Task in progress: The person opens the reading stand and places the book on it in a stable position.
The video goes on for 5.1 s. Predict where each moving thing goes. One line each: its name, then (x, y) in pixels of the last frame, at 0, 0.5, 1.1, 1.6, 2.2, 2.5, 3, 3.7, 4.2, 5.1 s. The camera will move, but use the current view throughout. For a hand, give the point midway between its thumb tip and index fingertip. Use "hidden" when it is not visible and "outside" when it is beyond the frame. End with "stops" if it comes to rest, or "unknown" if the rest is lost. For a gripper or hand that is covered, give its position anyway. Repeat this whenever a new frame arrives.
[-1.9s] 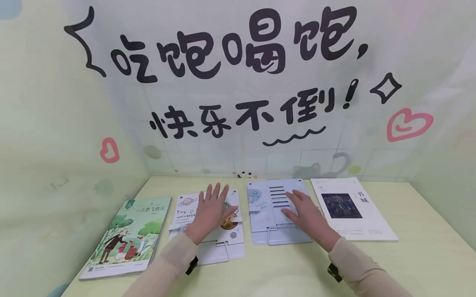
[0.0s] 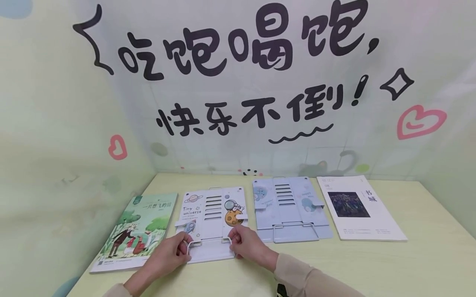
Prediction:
left hand: (185, 251) (184, 253) (182, 256) (181, 257) (185, 246) (172, 217) (174, 215) (174, 214) (173, 211) (169, 210)
right hand: (223, 245) (223, 243) (223, 245) (223, 249) (232, 227) (240, 211) (239, 213) (236, 208) (240, 203) (239, 204)

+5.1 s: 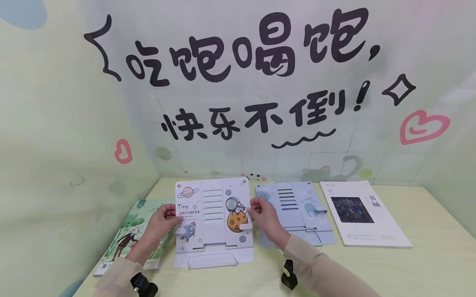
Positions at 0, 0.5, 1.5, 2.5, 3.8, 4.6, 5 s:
white reading stand with astronaut print: (213, 218) (213, 219) (216, 221) (213, 232) (207, 246) (205, 249) (203, 245)
left hand: (173, 213) (171, 190) (216, 183) (216, 194) (209, 210) (204, 212) (202, 207)
right hand: (242, 208) (243, 210) (244, 213) (251, 209) (249, 209) (251, 217) (257, 224)

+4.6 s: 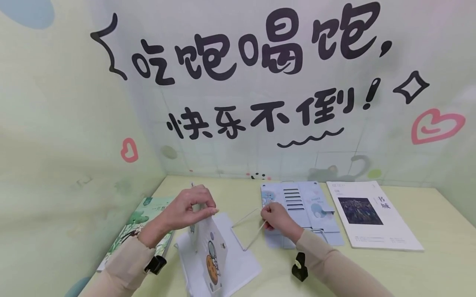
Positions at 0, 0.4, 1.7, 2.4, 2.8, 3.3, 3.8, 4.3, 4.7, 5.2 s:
white reading stand with astronaut print: (210, 249) (208, 245) (209, 243) (212, 243) (213, 242) (216, 242) (216, 243) (218, 242) (217, 239) (219, 236)
left hand: (209, 212) (207, 207) (214, 208) (220, 209) (225, 210) (229, 212) (230, 213) (224, 185) (220, 188) (221, 193)
right hand: (256, 217) (263, 225) (236, 256) (235, 260) (236, 260) (237, 260) (236, 260) (228, 277) (204, 274) (204, 268)

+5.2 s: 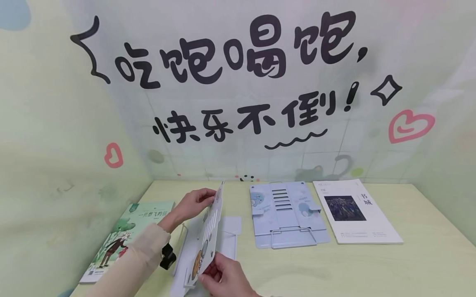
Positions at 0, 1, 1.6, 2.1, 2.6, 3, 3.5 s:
white reading stand with astronaut print: (208, 239) (207, 219) (204, 210) (206, 206) (207, 201) (205, 205) (205, 205)
left hand: (210, 196) (172, 196) (166, 201) (168, 201) (169, 197) (164, 200) (117, 222)
right hand: (193, 272) (234, 215) (235, 197) (235, 192) (235, 190) (237, 186) (176, 241)

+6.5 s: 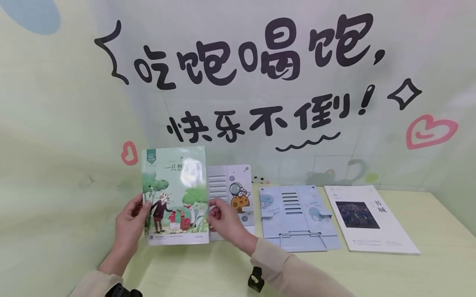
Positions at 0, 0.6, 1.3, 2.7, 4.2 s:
green illustrated book: (176, 196) (206, 172) (211, 179) (216, 194) (214, 195)
left hand: (141, 197) (175, 180) (180, 188) (185, 196) (275, 241)
right hand: (200, 213) (232, 186) (235, 192) (243, 201) (315, 238)

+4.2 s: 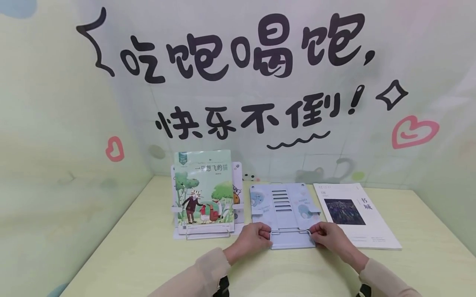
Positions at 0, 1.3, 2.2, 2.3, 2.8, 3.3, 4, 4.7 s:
left hand: (265, 239) (264, 239) (265, 240) (265, 240) (255, 222) (247, 204) (249, 203) (255, 202)
right hand: (304, 235) (305, 238) (306, 243) (306, 243) (311, 232) (314, 204) stops

